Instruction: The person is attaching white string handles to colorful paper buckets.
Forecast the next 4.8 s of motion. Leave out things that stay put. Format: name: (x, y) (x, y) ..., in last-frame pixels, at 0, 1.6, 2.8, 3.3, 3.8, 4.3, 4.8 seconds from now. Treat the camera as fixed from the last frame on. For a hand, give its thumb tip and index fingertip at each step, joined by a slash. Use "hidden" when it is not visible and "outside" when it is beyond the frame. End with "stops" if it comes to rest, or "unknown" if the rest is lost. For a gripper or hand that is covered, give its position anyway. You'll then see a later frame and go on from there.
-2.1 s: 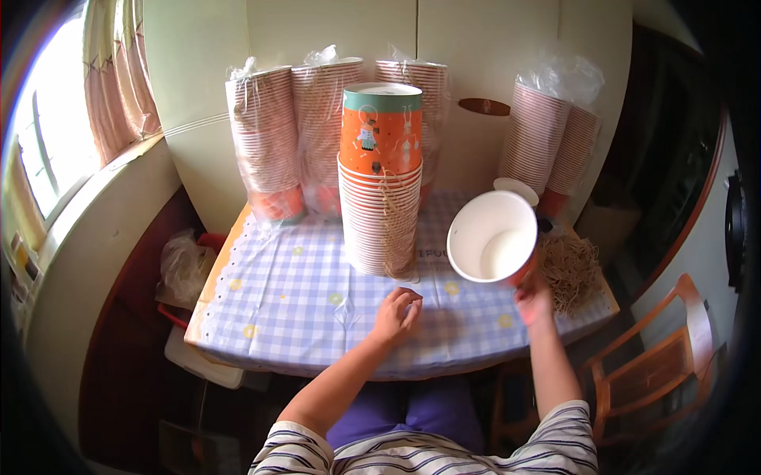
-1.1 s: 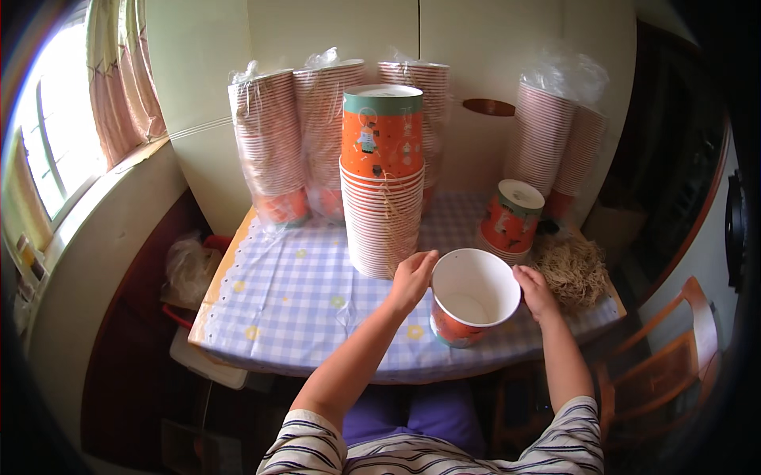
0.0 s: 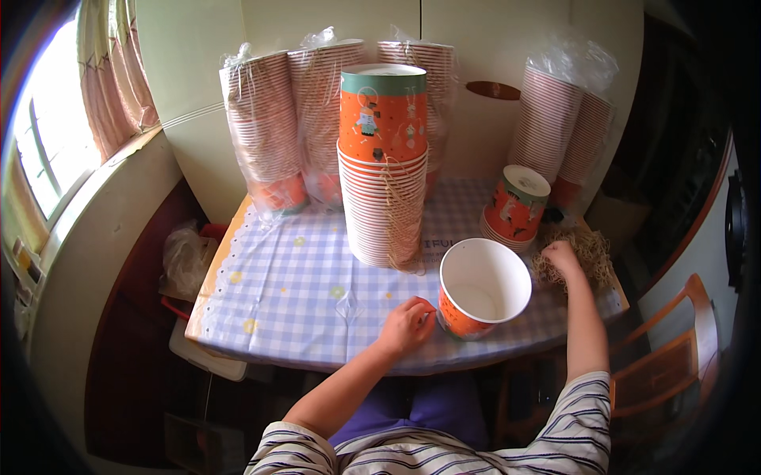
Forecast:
thin string for a handle: hidden (571, 209) (534, 222) (501, 262) (488, 263) (480, 269) (477, 291)
left hand: (431, 315)/(431, 311) (430, 315)/(431, 312) (428, 283)/(429, 275) (497, 270)/(496, 250) (481, 270)/(476, 261) (472, 265)/(473, 267) (468, 288)/(469, 289)
right hand: (543, 252)/(543, 255) (577, 167)/(575, 159) (549, 206)/(540, 184) (504, 253)/(491, 220) (491, 258)/(482, 228) (478, 278)/(480, 255) (486, 294)/(488, 286)

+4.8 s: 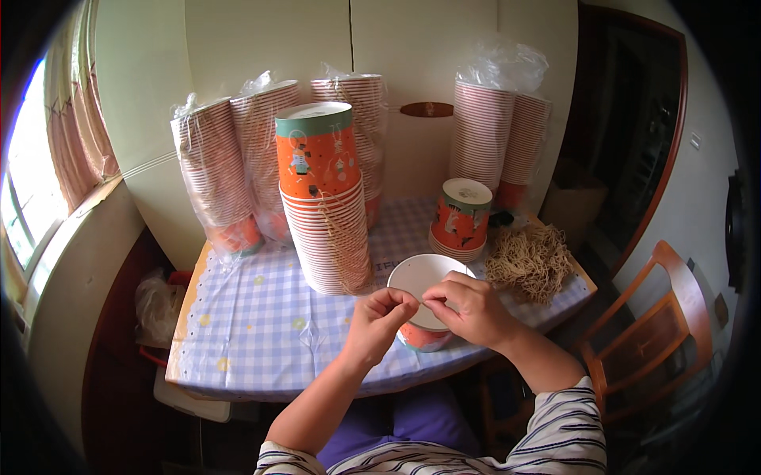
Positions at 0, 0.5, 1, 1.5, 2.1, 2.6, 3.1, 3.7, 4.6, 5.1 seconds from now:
thin string for a handle: (421, 303) (424, 319) (423, 333) (452, 311) (457, 309) (461, 307) (460, 305) (459, 303) (463, 294) (464, 290)
left hand: (412, 302)/(414, 302) (417, 321)/(415, 319) (418, 337)/(413, 333) (355, 431)/(467, 389) (336, 462)/(453, 396) outside/(510, 389) outside/(514, 391) (467, 427)/(486, 381) (538, 287)/(534, 205) (338, 433)/(246, 386)
right hand: (431, 304)/(431, 297) (433, 319)/(432, 315) (428, 339)/(431, 329) (455, 311)/(459, 306) (462, 312)/(464, 306) (464, 309)/(468, 304) (464, 307)/(469, 304) (463, 307)/(466, 302) (491, 294)/(494, 290) (467, 295)/(470, 291)

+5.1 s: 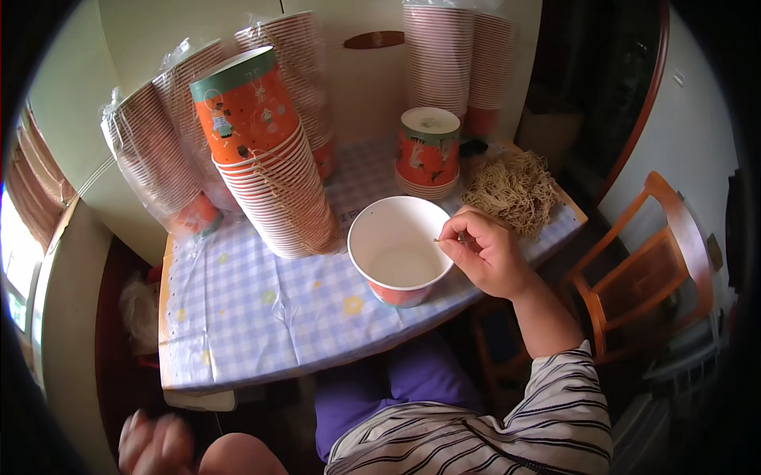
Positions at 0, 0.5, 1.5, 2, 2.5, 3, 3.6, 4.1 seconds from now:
orange paper bucket with white inside: (401, 251) (401, 251) (401, 251) (401, 251) (400, 263) (402, 264) (401, 264) (386, 240)
thin string for a handle: (439, 240) (401, 297) (399, 295) (381, 216) (371, 229) (367, 226) (370, 238) (333, 268)
left hand: (276, 466)/(160, 428) (396, 301)/(397, 297) (392, 311)/(397, 299) (366, 227)/(364, 210) (352, 236)/(365, 236) (360, 233)/(368, 231) (341, 243)/(347, 247) (314, 285)/(319, 283)
right hand: (443, 245)/(446, 240) (408, 300)/(407, 291) (412, 298)/(406, 290) (394, 218)/(396, 218) (380, 231)/(383, 232) (377, 229)/(380, 230) (393, 246)/(397, 236) (389, 292)/(390, 291)

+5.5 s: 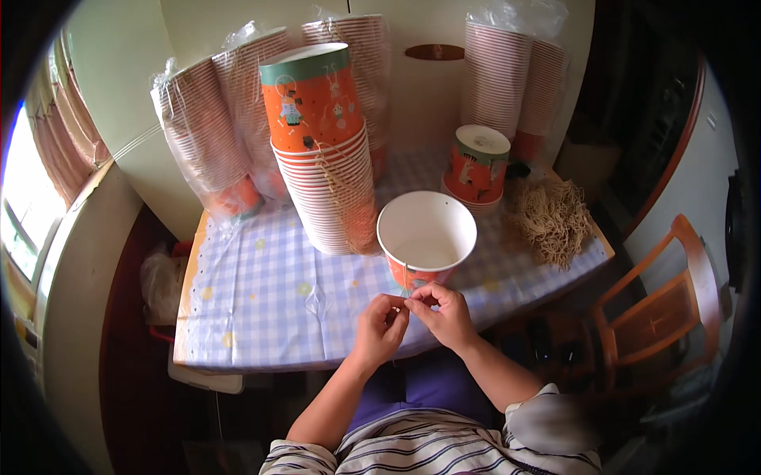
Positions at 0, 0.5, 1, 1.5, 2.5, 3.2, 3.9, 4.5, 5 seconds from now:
left hand: (406, 311)/(404, 307) (399, 305)/(393, 294) (403, 298)/(406, 281) (407, 299)/(402, 293) (401, 296)/(402, 297) (403, 299)/(397, 290) (401, 299)/(398, 293) (386, 292)/(386, 294) (391, 293)/(392, 288)
right hand: (409, 303)/(413, 300) (413, 305)/(416, 302) (412, 309)/(415, 306) (418, 293)/(422, 290) (412, 290)/(403, 287) (413, 288)/(409, 289) (414, 289)/(410, 291) (416, 281)/(411, 281) (407, 282)/(401, 283)

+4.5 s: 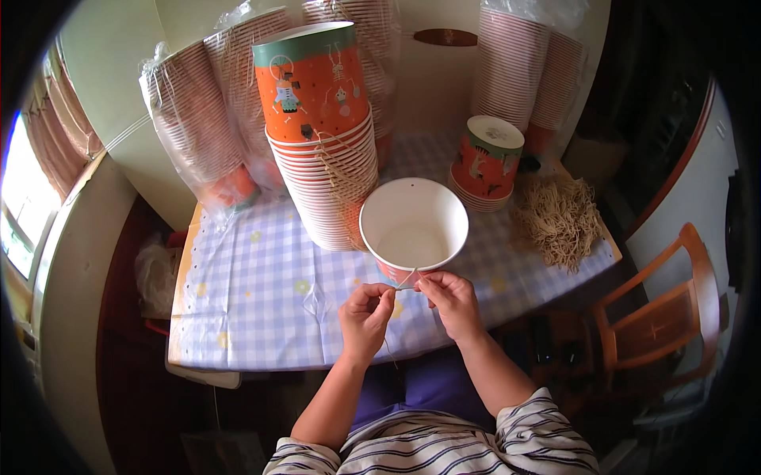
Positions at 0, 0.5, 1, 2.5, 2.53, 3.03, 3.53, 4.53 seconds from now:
thin string for a handle: (404, 283) (406, 281) (409, 278) (407, 286) (407, 287) (408, 284) (417, 277) (417, 265)
left hand: (390, 291)/(390, 292) (395, 292)/(397, 286) (407, 293)/(402, 285) (399, 302)/(400, 299) (400, 302)/(401, 299) unknown
right hand: (423, 281)/(416, 279) (413, 282)/(407, 282) (415, 281)/(411, 287) (415, 285)/(410, 288) (413, 288)/(409, 291) (404, 300)/(402, 300) (418, 276)/(412, 280) (418, 267)/(412, 270)

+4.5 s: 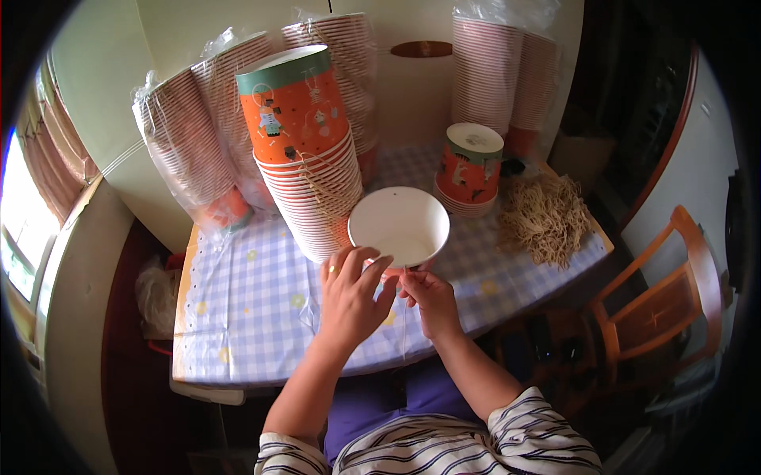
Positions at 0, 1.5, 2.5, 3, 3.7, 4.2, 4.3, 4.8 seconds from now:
orange paper bucket with white inside: (398, 234) (397, 230) (404, 242) (439, 238) (431, 244) stops
thin string for a handle: (404, 273) (407, 322) (430, 307) (400, 352) (407, 340) (410, 344) (411, 338) (442, 326)
left hand: (389, 280)/(388, 259) (402, 274)/(411, 253) (433, 327)/(426, 304) (378, 369)/(387, 379) (376, 339)/(405, 352) (385, 362)/(397, 371) (389, 362)/(400, 372) (387, 361)/(395, 367)
right hand: (406, 275)/(401, 278) (403, 277)/(398, 281) (439, 268)/(434, 269) (494, 241)/(494, 237) (410, 334)/(412, 331) (427, 337)/(428, 328) (425, 338)/(423, 316) (400, 365)/(395, 356)

